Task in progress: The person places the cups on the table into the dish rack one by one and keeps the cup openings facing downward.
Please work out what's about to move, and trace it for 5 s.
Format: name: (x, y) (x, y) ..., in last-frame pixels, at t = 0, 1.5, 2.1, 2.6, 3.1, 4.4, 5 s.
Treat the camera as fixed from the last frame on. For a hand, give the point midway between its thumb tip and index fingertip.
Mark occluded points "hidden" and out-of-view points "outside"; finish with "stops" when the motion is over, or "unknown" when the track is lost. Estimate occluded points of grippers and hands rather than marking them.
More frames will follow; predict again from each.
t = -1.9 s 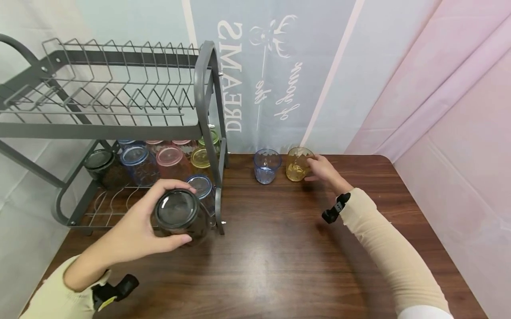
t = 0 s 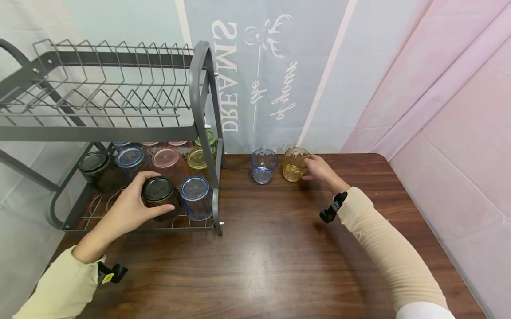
amber yellow translucent cup: (296, 165) (296, 165) (295, 165) (297, 167) (301, 168) (285, 190) (272, 203)
left hand: (164, 191) (166, 191) (165, 190) (156, 184) (146, 184) (236, 210) (270, 210)
right hand: (310, 159) (308, 161) (307, 161) (311, 163) (315, 164) (299, 182) (284, 196)

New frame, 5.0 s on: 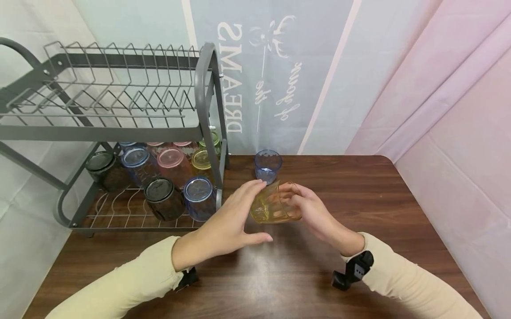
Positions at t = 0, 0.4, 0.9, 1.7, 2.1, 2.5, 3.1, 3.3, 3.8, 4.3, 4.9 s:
amber yellow translucent cup: (275, 204) (271, 204) (270, 207) (269, 208) (269, 213) (266, 214) (261, 214) (260, 217) (251, 222) (240, 220) (221, 227)
left hand: (273, 211) (276, 209) (274, 206) (273, 210) (270, 215) (269, 215) (264, 213) (263, 218) (258, 219) (247, 217) (231, 223)
right hand: (288, 197) (282, 199) (278, 198) (280, 202) (271, 206) (271, 209) (294, 186) (299, 177) (308, 162) (294, 158) (279, 160)

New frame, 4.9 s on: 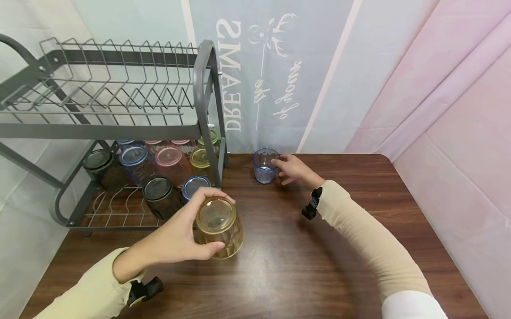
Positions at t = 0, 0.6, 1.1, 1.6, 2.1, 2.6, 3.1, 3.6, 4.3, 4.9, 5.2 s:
amber yellow translucent cup: (219, 227) (190, 224) (145, 215) (117, 200) (103, 189) (110, 189) (121, 192) (125, 196) stops
blue translucent cup: (266, 166) (266, 166) (267, 167) (268, 167) (269, 167) (269, 167) (267, 169) (266, 169) (268, 169) (273, 170) (279, 168)
left hand: (228, 222) (196, 219) (146, 207) (115, 190) (99, 180) (107, 179) (120, 186) (124, 192) (125, 190) (120, 184) (114, 181)
right hand: (278, 160) (280, 160) (281, 161) (281, 161) (282, 161) (281, 163) (281, 164) (280, 164) (280, 164) (285, 165) (291, 164)

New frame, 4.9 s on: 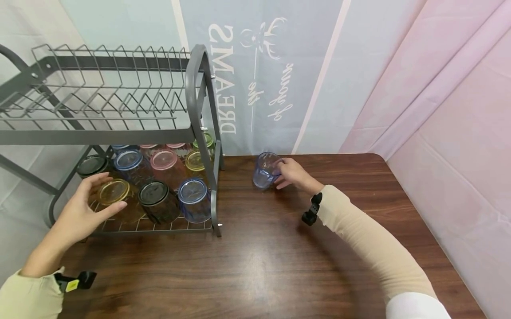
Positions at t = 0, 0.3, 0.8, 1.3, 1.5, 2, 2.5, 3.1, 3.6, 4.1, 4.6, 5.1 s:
blue translucent cup: (267, 170) (274, 168) (271, 174) (269, 180) (269, 182) (267, 190) (254, 202) (235, 208) (232, 208) (227, 207) (212, 207) (185, 205)
left hand: (115, 188) (109, 185) (104, 184) (128, 189) (140, 192) (177, 199) (213, 203) (238, 209) (233, 209) (228, 211) (217, 208) (188, 210)
right hand: (281, 166) (286, 165) (284, 171) (283, 176) (283, 177) (278, 185) (263, 195) (243, 201) (238, 202) (234, 200) (243, 185) (231, 192)

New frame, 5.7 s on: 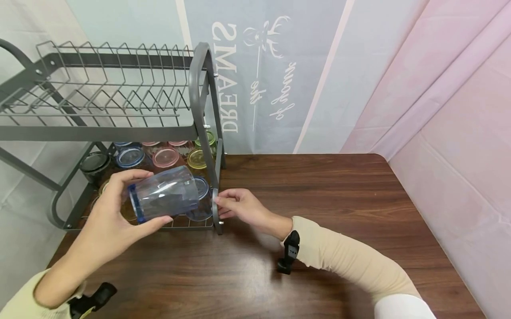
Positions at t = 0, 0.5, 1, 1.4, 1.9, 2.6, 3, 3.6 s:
blue translucent cup: (164, 194) (127, 187) (77, 180) (59, 182) (53, 181) (76, 192) (84, 195) hidden
left hand: (158, 198) (127, 187) (64, 174) (47, 173) (40, 164) (66, 178) (78, 186) unknown

